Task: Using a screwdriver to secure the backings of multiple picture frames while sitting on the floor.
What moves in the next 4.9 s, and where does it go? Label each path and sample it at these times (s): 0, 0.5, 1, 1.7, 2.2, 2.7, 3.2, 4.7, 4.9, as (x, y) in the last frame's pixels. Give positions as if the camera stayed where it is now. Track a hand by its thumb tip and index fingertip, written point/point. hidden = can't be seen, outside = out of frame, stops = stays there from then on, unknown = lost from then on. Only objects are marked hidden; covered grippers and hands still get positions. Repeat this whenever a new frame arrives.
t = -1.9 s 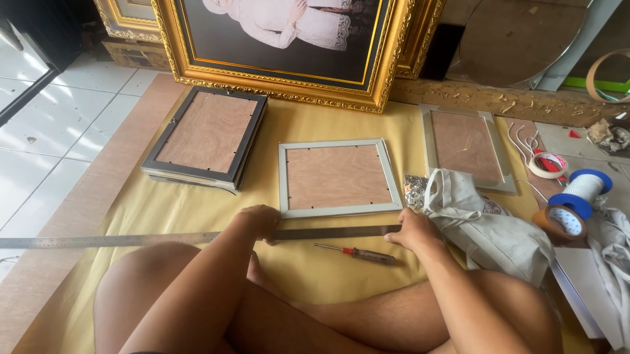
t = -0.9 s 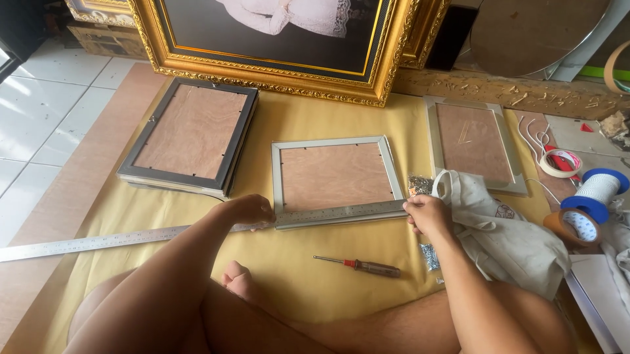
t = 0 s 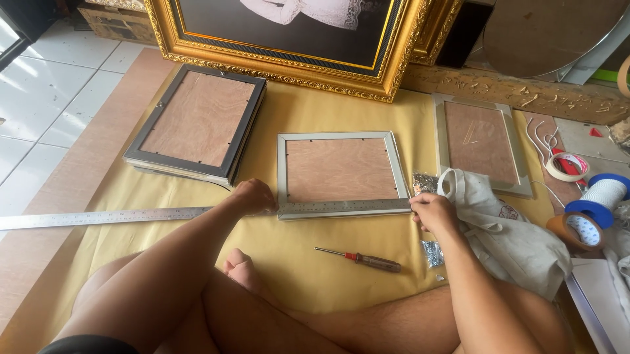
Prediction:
screwdriver with clear and red handle: (359, 258) (359, 258) (359, 258) (390, 187) (390, 190) (387, 188) (386, 194) (376, 195) (376, 195)
right hand: (414, 208)/(410, 204) (415, 209)/(411, 204) (386, 216)/(390, 211) (407, 182)/(405, 172) (389, 182)/(394, 182) (372, 188)/(377, 183) (365, 197)/(372, 195) (362, 199)/(365, 200) (361, 200)/(364, 200)

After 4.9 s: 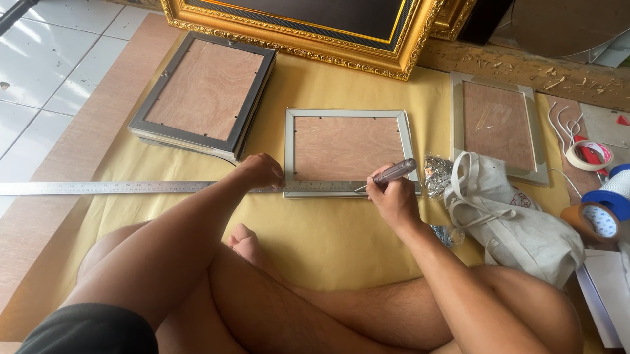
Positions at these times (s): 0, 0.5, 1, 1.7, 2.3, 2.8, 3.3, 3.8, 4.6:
long steel ruler: (202, 187) (202, 184) (190, 197) (225, 205) stops
screwdriver with clear and red handle: (386, 176) (372, 172) (444, 169) (433, 183) (474, 171) (454, 187) (448, 191) (446, 211) (462, 227)
small metal hanger: hidden hidden hidden hidden hidden hidden (387, 208) (403, 215) (391, 213)
left hand: (282, 186)/(286, 180) (282, 185)/(285, 179) (278, 189)/(278, 186) (296, 188)/(281, 178) (291, 181)/(283, 155) (398, 217)/(396, 210) (389, 213)/(391, 210) (402, 214)/(407, 216) (399, 217)/(399, 216)
right hand: (370, 181)/(373, 180) (359, 176)/(366, 182) (437, 160)/(431, 170) (420, 186)/(422, 194) (458, 167)/(460, 171) (442, 186)/(447, 185) (436, 190)/(440, 188) (425, 217)/(427, 218) (441, 237)/(459, 231)

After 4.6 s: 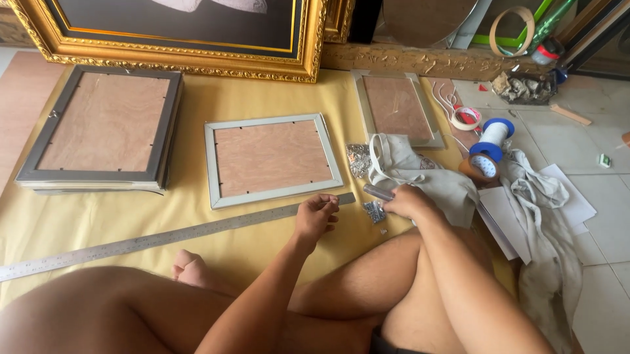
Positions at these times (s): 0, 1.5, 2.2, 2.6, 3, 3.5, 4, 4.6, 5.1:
screwdriver with clear and red handle: (390, 198) (331, 163) (314, 170) (312, 174) (314, 157) (294, 147) (291, 153) (309, 148) (295, 152)
small metal hanger: (329, 201) (273, 183) (294, 177) (292, 179) (279, 177) (279, 184) stops
left hand: (336, 202)/(337, 202) (273, 188)/(271, 183) (293, 179)/(291, 176) (290, 180)/(289, 178) (277, 180)/(277, 178) (275, 187)/(277, 185) stops
right hand: (375, 210)/(389, 202) (311, 173)/(313, 169) (294, 174)/(297, 171) (294, 179)/(296, 175) (308, 146)/(304, 144) (292, 146)/(298, 121) (287, 153)/(291, 130) (306, 148)/(311, 136) (291, 154)/(293, 140)

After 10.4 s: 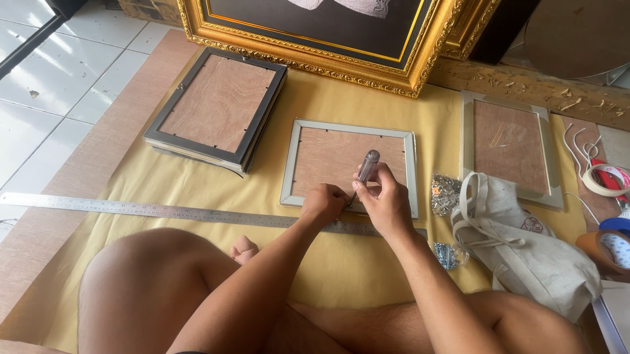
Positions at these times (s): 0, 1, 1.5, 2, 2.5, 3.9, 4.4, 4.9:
screwdriver with clear and red handle: (362, 177) (362, 182) (362, 190) (360, 197) (358, 197) (358, 195) (364, 194) (360, 196)
left hand: (348, 202)/(349, 201) (340, 208)/(338, 200) (341, 220)/(341, 204) (340, 228)/(342, 207) (340, 235)/(345, 217) (338, 243)/(349, 213) stops
right hand: (358, 179)/(364, 166) (361, 170)/(360, 168) (360, 182)/(369, 173) (354, 176)/(370, 181) (356, 178)/(368, 192) (358, 189)/(354, 168) (360, 180)/(376, 180) (361, 183)/(367, 196)

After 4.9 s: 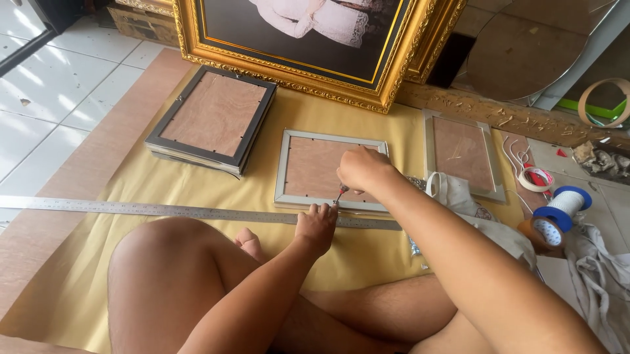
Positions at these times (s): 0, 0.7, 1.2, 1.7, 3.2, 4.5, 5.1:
right hand: (346, 175)/(351, 187) (358, 183)/(339, 171) (354, 178)/(334, 170) (347, 181)/(336, 168) (348, 172)/(358, 182) (359, 181)/(342, 174) (354, 178)/(348, 186)

